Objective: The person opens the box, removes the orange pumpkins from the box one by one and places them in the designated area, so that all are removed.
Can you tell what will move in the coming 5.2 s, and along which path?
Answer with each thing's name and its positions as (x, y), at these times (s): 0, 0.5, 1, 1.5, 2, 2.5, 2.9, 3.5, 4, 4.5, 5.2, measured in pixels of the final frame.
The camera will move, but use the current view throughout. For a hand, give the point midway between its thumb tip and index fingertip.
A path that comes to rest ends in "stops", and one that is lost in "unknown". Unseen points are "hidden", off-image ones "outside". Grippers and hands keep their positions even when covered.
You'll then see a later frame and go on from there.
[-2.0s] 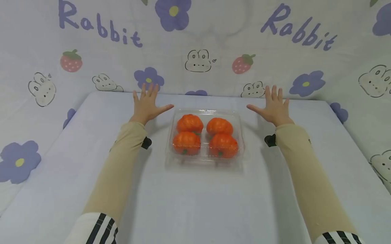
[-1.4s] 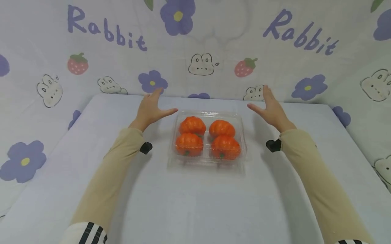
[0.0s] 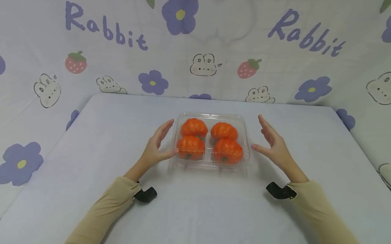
left hand: (181, 135) (185, 139) (185, 143) (184, 144) (186, 146) (185, 146) (184, 147) (181, 148) (181, 147) (179, 146) (183, 150)
right hand: (253, 131) (248, 140) (243, 147) (242, 148) (242, 149) (241, 148) (241, 148) (241, 148) (242, 148) (242, 147) (245, 146)

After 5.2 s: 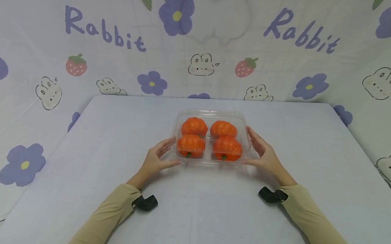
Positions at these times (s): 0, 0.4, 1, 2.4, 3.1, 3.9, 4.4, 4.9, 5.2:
right hand: (243, 143) (245, 138) (247, 121) (241, 101) (239, 108) (239, 113) (244, 102) (242, 110) (240, 124)

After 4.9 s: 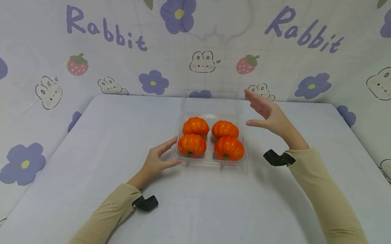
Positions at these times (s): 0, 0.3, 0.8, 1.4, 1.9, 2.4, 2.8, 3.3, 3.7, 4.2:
right hand: (243, 109) (242, 124) (235, 139) (229, 144) (229, 146) (230, 146) (232, 145) (234, 141) (238, 142) (237, 139)

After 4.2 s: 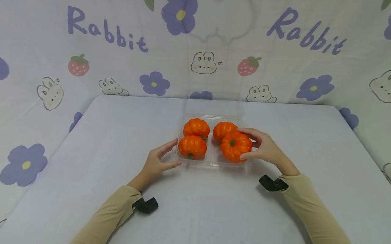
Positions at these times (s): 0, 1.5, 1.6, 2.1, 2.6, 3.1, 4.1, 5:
small orange pumpkin: (236, 146) (246, 142) (246, 142) (254, 138) (263, 134) (267, 133) (266, 137) (267, 137)
right hand: (238, 141) (248, 136) (249, 136) (257, 134) (264, 129) (269, 130) (269, 135) (267, 132)

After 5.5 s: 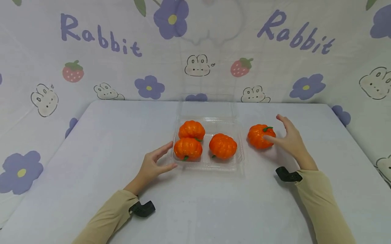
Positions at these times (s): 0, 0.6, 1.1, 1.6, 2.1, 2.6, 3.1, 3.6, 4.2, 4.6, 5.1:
small orange pumpkin: (223, 146) (223, 146) (223, 146) (223, 146) (223, 146) (222, 147) (224, 145) (225, 142) (228, 140) (228, 141) (226, 136)
right hand: (267, 125) (254, 123) (234, 132) (217, 135) (215, 142) (215, 146) (218, 145) (220, 145) (226, 140) (228, 138) (231, 136)

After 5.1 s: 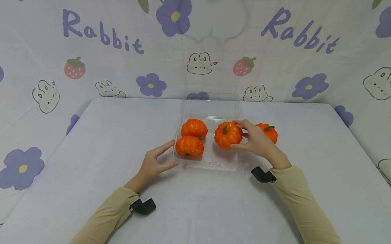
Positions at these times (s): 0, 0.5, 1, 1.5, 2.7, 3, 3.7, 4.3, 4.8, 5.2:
small orange pumpkin: (229, 135) (231, 132) (242, 127) (256, 122) (288, 120) (295, 121) (302, 124) (300, 130) (295, 134) (293, 136)
right hand: (233, 135) (235, 129) (247, 124) (258, 120) (290, 122) (296, 123) (303, 127) (297, 130) (291, 129) (290, 132)

